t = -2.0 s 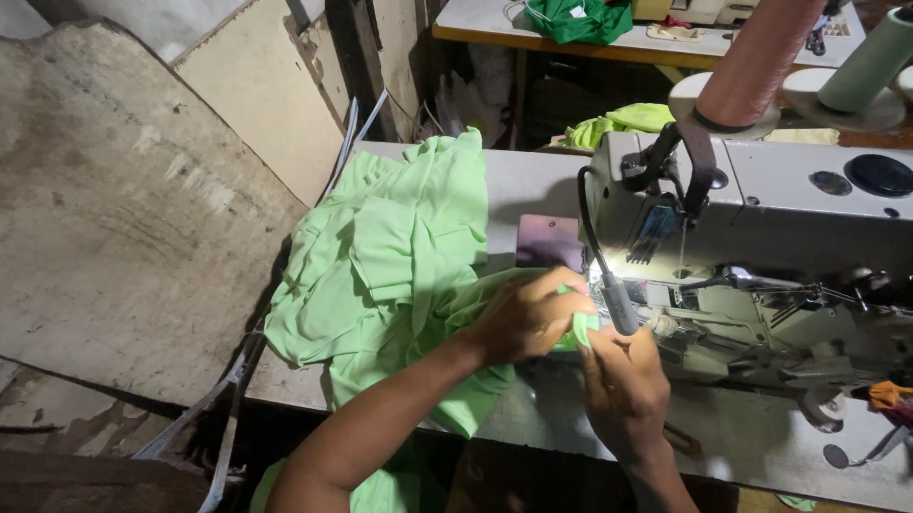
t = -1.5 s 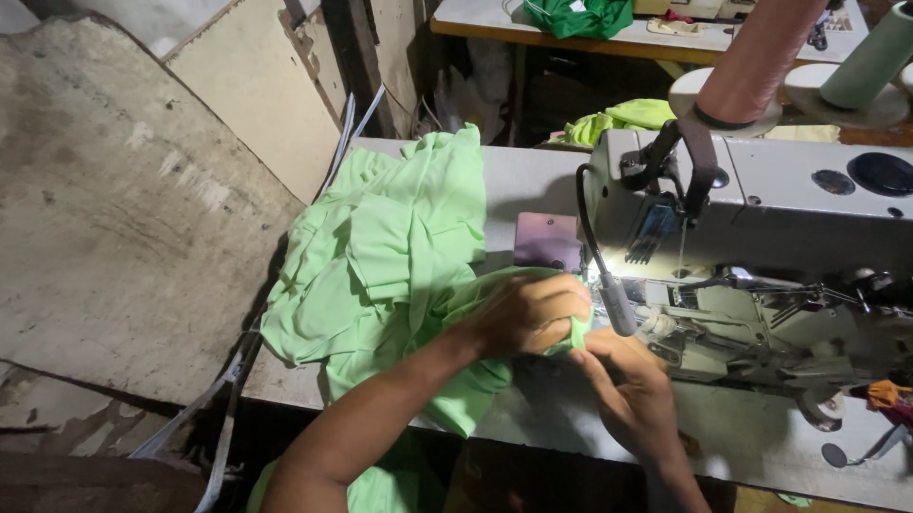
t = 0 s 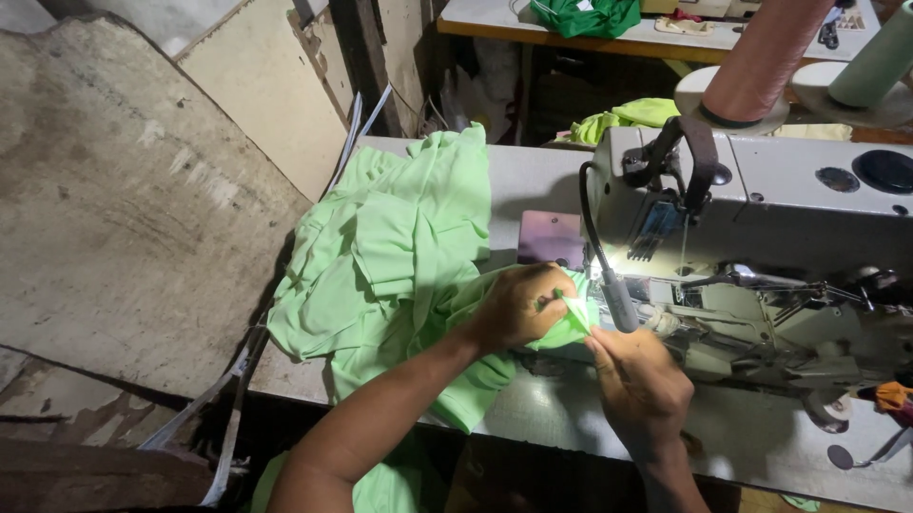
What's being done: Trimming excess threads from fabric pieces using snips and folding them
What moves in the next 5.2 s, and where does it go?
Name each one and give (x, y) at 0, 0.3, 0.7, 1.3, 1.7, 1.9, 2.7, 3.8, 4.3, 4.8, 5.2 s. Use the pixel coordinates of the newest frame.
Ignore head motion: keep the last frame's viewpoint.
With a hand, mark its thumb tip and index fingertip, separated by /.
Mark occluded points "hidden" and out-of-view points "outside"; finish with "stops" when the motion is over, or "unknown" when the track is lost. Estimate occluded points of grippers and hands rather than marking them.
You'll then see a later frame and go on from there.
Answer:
left hand: (561, 298)/(566, 298) (559, 300)/(560, 300) (552, 302)/(543, 306) (562, 295)/(574, 294) (556, 299)/(553, 300) (546, 304)/(542, 304) (552, 309)/(549, 307) stops
right hand: (592, 341)/(592, 332) (595, 341)/(593, 336) (588, 348)/(589, 342) (594, 347)/(596, 340) (590, 350)/(592, 343) (586, 351)/(587, 342) (574, 349)/(581, 340) stops

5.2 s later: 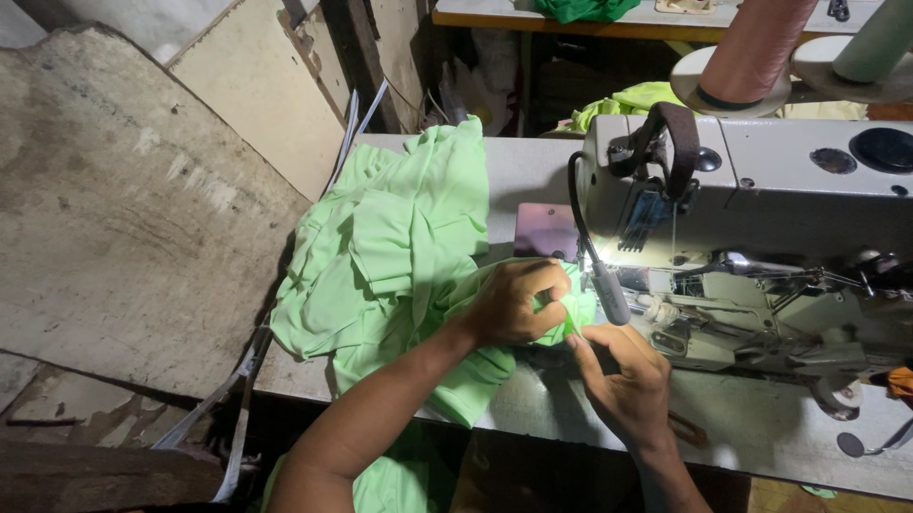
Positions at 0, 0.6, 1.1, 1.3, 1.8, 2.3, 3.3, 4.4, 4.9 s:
light green garment piece: (464, 292) (463, 293) (461, 290) (463, 288) (486, 329) (494, 325) (503, 316) stops
left hand: (552, 299)/(545, 300) (552, 298)/(545, 300) (550, 300)/(543, 304) (551, 299)/(544, 301) (567, 288)/(562, 287) (563, 294)/(558, 300) stops
right hand: (574, 340)/(580, 339) (572, 340)/(580, 339) (579, 336)/(581, 337) (586, 331)/(587, 330) (589, 321)/(585, 323) (593, 324)/(577, 323) (603, 298)/(600, 304) (585, 316)/(593, 320) (592, 318)/(595, 329)

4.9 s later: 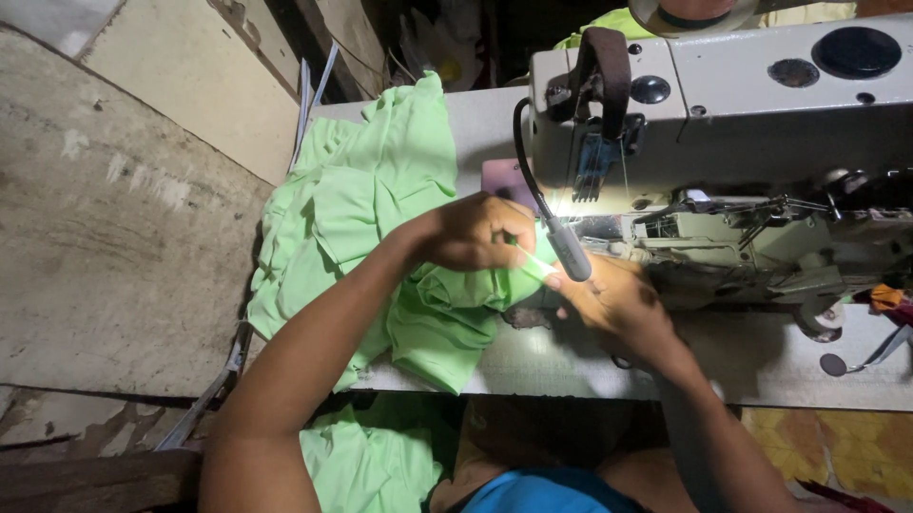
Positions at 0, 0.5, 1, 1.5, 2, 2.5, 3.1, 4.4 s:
light green garment piece: (468, 288) (491, 294) (481, 275) (472, 298) (453, 303) stops
left hand: (524, 262)/(522, 263) (507, 264)/(507, 247) (472, 248)/(476, 230) (542, 255)/(553, 261) (525, 272)/(541, 281) (525, 267)/(500, 265) (529, 268)/(519, 273) (507, 269)/(505, 274)
right hand: (559, 276)/(563, 287) (554, 300)/(545, 304) (549, 300)/(537, 318) (545, 302)/(538, 321) (524, 309)/(523, 321) (528, 306)/(526, 319) stops

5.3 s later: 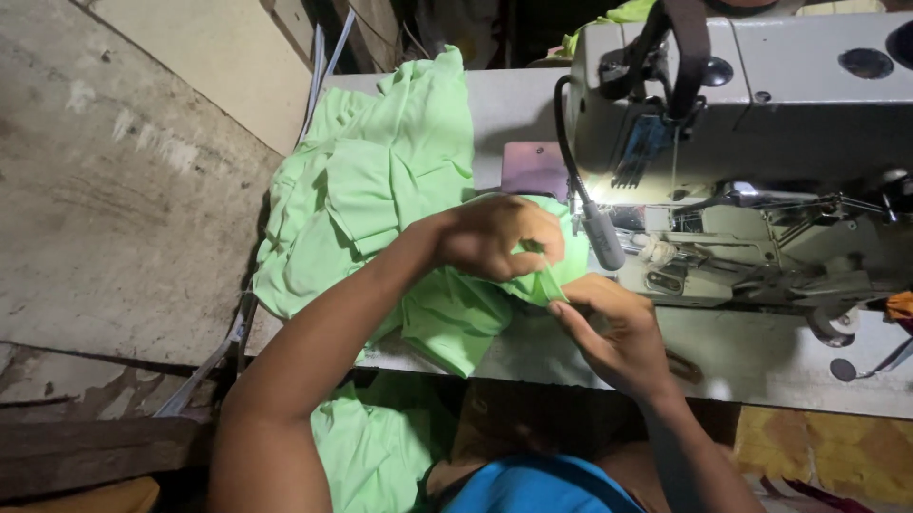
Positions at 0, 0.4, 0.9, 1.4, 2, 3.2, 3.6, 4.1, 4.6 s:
light green garment piece: (481, 296) (486, 304) (486, 297) (492, 294) (493, 298) (481, 327) (483, 321) (478, 246) (506, 271)
left hand: (546, 263)/(548, 265) (540, 262)/(539, 256) (563, 255)/(556, 259) (537, 234)/(543, 236) (546, 245)/(551, 241) (559, 286)/(550, 279) (557, 273)/(535, 264) (559, 307)/(535, 305) (473, 282)/(476, 272)
right hand: (555, 305)/(549, 303) (572, 308)/(562, 309) (578, 291)/(578, 283) (578, 286)/(577, 280) (576, 296)/(582, 281) (582, 298)/(573, 292) (579, 297)/(573, 289) (572, 298)/(565, 286) (563, 302)/(559, 299)

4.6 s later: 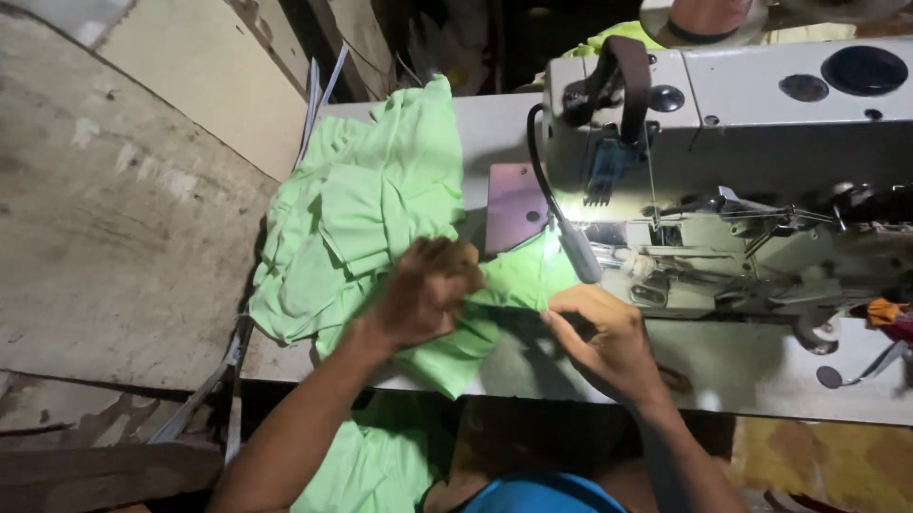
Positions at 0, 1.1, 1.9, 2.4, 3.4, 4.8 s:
light green garment piece: (492, 289) (434, 274) stops
left hand: (461, 300)/(464, 291) (527, 273)/(552, 273) (518, 264)/(537, 267) stops
right hand: (547, 317)/(542, 315) (531, 319)/(533, 327) stops

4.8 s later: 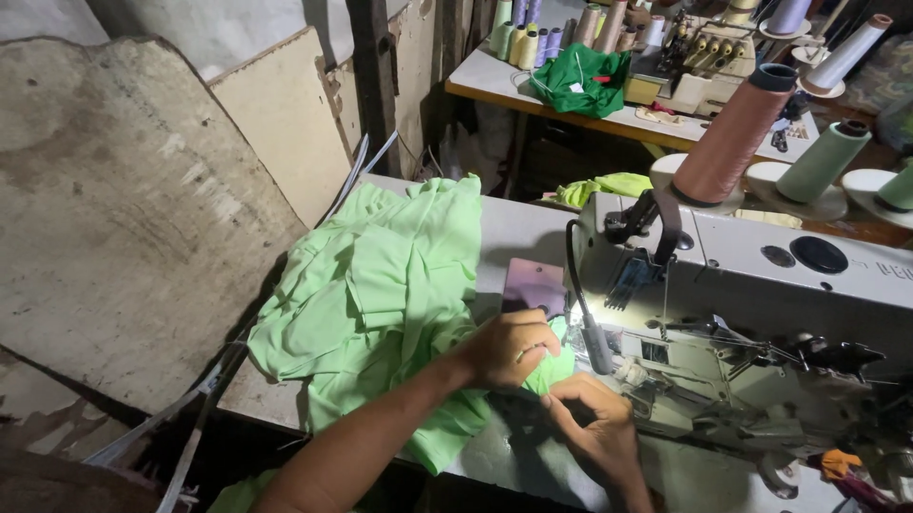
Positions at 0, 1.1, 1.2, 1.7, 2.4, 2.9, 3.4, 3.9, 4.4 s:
light green garment piece: (454, 336) (454, 335) (455, 335) (456, 335) (454, 334) (454, 335) (467, 371) (462, 378) (458, 404)
left hand: (536, 345)/(550, 353) (537, 345)/(549, 355) (537, 344)/(549, 354) (536, 344)/(551, 354) (537, 344)/(549, 353) (536, 343)/(548, 351) (533, 351)/(532, 358) (545, 366)/(510, 367) (513, 364)/(545, 363)
right hand: (545, 397)/(550, 407) (544, 396)/(549, 406) (544, 395)/(549, 406) (545, 396)/(550, 406) (545, 394)/(550, 405) (545, 394)/(549, 405) (546, 396)/(547, 408) (548, 397)/(544, 398) (563, 392)/(552, 386)

